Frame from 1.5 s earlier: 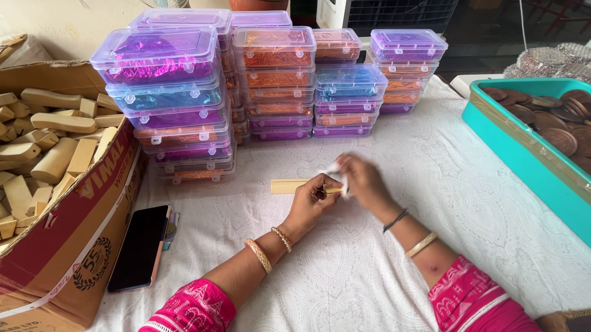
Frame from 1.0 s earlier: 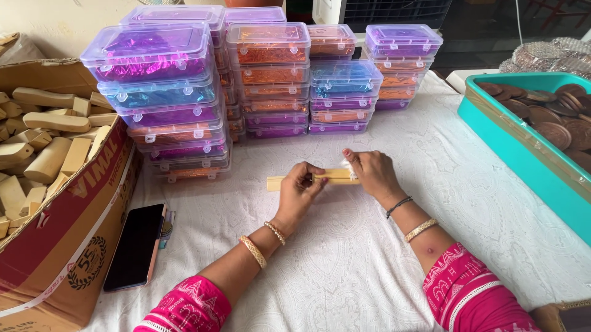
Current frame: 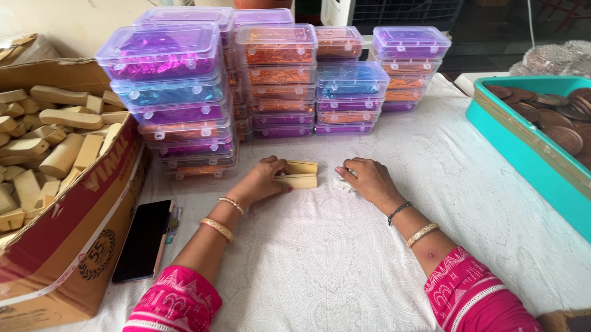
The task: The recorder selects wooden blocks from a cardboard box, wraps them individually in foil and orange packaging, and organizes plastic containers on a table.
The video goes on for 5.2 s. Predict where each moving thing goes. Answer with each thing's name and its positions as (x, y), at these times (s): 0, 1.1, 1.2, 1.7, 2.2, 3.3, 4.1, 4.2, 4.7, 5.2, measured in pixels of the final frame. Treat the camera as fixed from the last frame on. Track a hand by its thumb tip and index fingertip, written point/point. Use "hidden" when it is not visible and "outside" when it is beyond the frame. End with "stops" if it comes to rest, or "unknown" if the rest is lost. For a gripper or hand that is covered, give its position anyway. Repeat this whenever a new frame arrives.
pale wooden block: (298, 182) (298, 184) (304, 184) (308, 179) (310, 177) (313, 180) (314, 179) (314, 178) (312, 175) (312, 174)
small white cloth: (344, 183) (333, 176) (331, 180) (332, 183) (334, 181) (358, 162) (342, 180) stops
left hand: (291, 190)/(289, 173) (296, 184)/(289, 174) (300, 188)/(296, 177) (295, 170)/(297, 150) (288, 165)/(288, 155) (302, 174)/(303, 163) (302, 186)/(300, 169) (301, 184)/(300, 165) (300, 178)/(297, 161) (299, 176)/(296, 159)
right hand: (337, 170)/(348, 178) (328, 175)/(329, 167) (323, 178)/(324, 168) (326, 184)/(330, 174) (326, 179)/(330, 170) (355, 145)/(363, 150) (331, 175)/(335, 167) stops

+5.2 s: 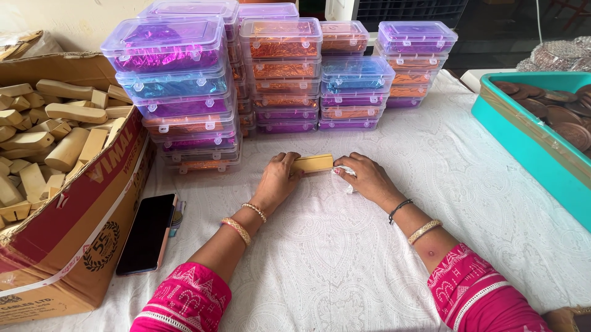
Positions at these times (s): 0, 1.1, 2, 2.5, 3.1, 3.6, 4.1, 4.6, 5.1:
small white cloth: (345, 176) (367, 166) (254, 203) (241, 201) stops
orange and silver foil sheet: hidden hidden hidden hidden hidden outside outside outside (324, 209)
left hand: (301, 173)/(298, 156) (302, 163)/(298, 144) (246, 218)/(245, 193) outside outside outside outside outside (344, 268)/(347, 255)
right hand: (335, 172)/(336, 168) (358, 176)/(365, 159) (320, 215)/(309, 196) (317, 220)/(310, 209) (318, 220)/(312, 211) (315, 220)/(309, 211) (318, 221)/(313, 210) (321, 214)/(311, 212) (334, 190)/(321, 167)

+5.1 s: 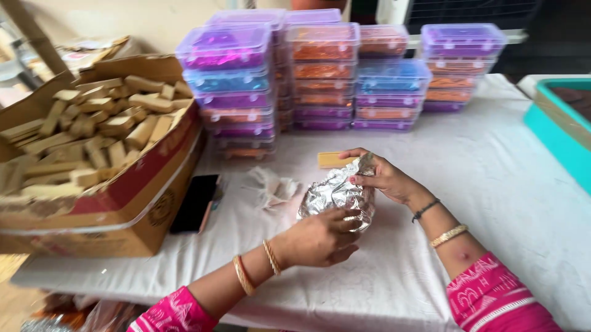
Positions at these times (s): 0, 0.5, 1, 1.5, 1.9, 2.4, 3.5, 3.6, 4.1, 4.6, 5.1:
yellowish wooden block: (334, 160) (334, 160) (334, 160) (334, 160) (334, 160) (334, 160) (334, 160) (334, 160) (336, 155) (348, 152) (348, 153)
pale wooden block: hidden hidden hidden hidden hidden hidden hidden hidden (335, 163) (347, 159) (346, 158)
orange and silver foil sheet: (338, 196) (358, 180) (356, 190) (357, 210) (350, 202) (352, 210) (354, 210) (354, 211) (356, 214) (351, 209) (348, 209)
left hand: (351, 253)/(355, 240) (329, 184)/(332, 163) (310, 160)/(315, 159) (329, 174)/(332, 171) (313, 165)/(313, 161) (353, 208)/(355, 184) (349, 226)/(363, 204) (349, 227)/(363, 207) (345, 226)/(360, 205) (344, 224)/(352, 195) (341, 225)/(348, 194)
right hand: (349, 180)/(340, 159) (372, 157)/(367, 146) (391, 143)/(385, 143) (344, 178)/(340, 165) (358, 160)/(359, 159) (356, 165)/(358, 163) (371, 152)/(367, 140) (361, 157)/(357, 141) (352, 168)/(344, 151) (358, 163)/(356, 150) (355, 166)/(354, 150)

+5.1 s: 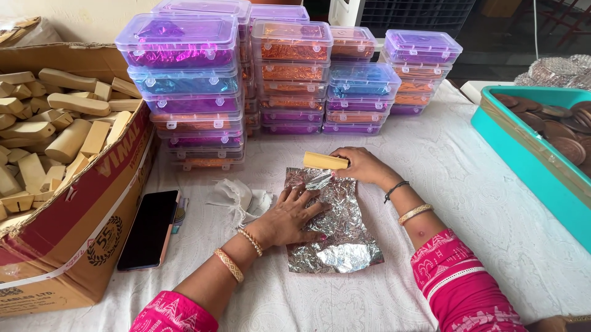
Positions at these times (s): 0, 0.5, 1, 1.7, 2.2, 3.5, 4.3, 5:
yellowish wooden block: (326, 161) (326, 161) (342, 160) (341, 162) (347, 158) (317, 196) (317, 196) (321, 201)
pale wooden block: (323, 167) (324, 168) (337, 151) (337, 169) (344, 165) (318, 205) (317, 206) (322, 207)
orange and silver foil sheet: (331, 222) (330, 221) (330, 221) (326, 219) (327, 217) (320, 217) (320, 216) (323, 222)
left hand: (326, 241)/(329, 206) (325, 241)/(330, 206) (324, 241)/(329, 205) (322, 229)/(320, 199) (320, 227)/(319, 196) (307, 193)/(297, 179) (286, 171)/(287, 174) (303, 203)/(302, 178)
right hand: (333, 175)/(331, 158) (334, 173)/(332, 157) (348, 170)/(352, 154) (345, 179)/(341, 156) (352, 170)/(349, 149) (324, 209)/(311, 182) (324, 209)/(313, 187) (321, 200)/(323, 180)

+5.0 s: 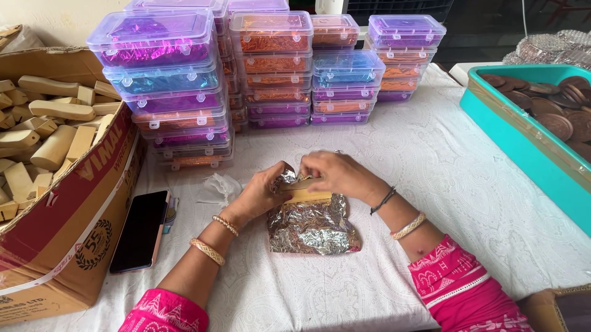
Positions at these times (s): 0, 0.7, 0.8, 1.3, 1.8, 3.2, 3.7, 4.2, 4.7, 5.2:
orange and silver foil sheet: (312, 216) (312, 216) (311, 214) (309, 214) (310, 205) stops
left hand: (291, 198)/(289, 173) (284, 199)/(293, 189) (287, 198)/(294, 190) (281, 194)/(290, 183) (283, 196)/(292, 181) (303, 201)/(303, 172) (298, 202)/(302, 170) (291, 202)/(297, 173) (288, 201)/(300, 174) (277, 203)/(298, 184)
right hand: (309, 194)/(310, 173) (325, 194)/(326, 186) (325, 198)/(327, 189) (328, 201)/(329, 187) (329, 197)/(331, 186) (326, 183)/(329, 174) (322, 199)/(310, 173) (323, 196)/(310, 174) (323, 199)/(313, 175) (324, 198)/(315, 177)

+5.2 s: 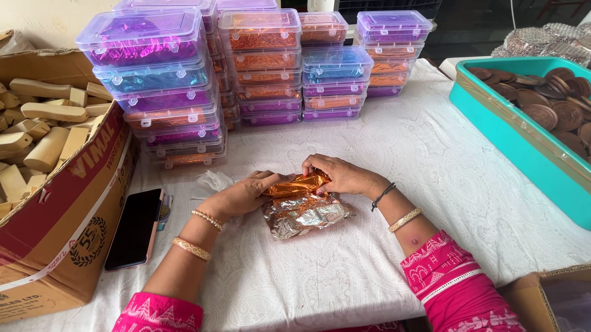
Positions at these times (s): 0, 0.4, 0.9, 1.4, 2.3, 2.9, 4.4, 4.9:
left hand: (270, 201)/(290, 181) (267, 195)/(290, 178) (278, 205)/(294, 177) (282, 198)/(296, 182) (287, 198)/(291, 190) (282, 205)/(299, 183) (285, 214)/(301, 189) (293, 203)/(297, 195)
right hand: (316, 194)/(307, 174) (316, 193)/(309, 173) (318, 193)/(310, 174) (321, 195)/(311, 175) (312, 194)/(308, 179) (312, 191)/(310, 180) (325, 230)/(321, 206) (313, 190)/(319, 185)

